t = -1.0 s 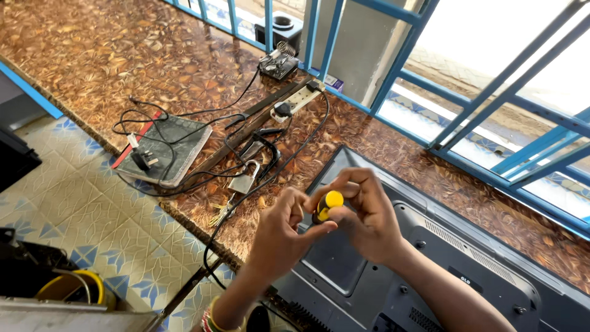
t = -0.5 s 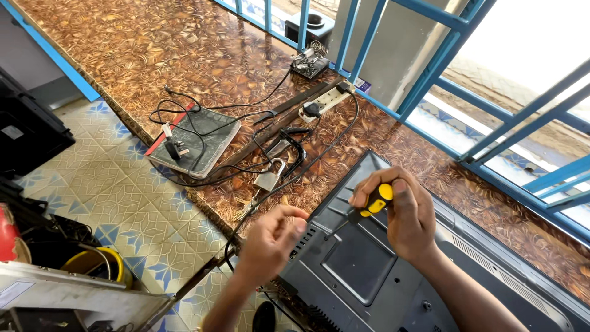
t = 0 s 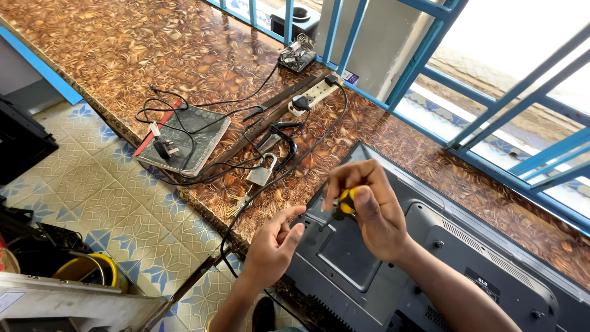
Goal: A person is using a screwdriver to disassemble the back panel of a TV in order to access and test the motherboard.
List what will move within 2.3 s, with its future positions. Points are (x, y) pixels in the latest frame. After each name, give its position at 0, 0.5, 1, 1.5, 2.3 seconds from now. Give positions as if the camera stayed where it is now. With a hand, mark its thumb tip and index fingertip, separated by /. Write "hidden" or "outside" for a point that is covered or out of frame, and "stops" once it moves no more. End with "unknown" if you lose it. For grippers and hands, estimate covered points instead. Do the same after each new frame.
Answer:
yellow and black screwdriver: (348, 202) (339, 198) (354, 191) (384, 178) outside
left hand: (302, 227)/(306, 208) (338, 216)/(331, 210) (344, 211)/(339, 201) (307, 199)/(311, 210) (296, 215)/(308, 233)
right hand: (361, 190)/(348, 193) (339, 215)/(333, 213) (332, 223)/(331, 226) (338, 204)/(329, 202) outside

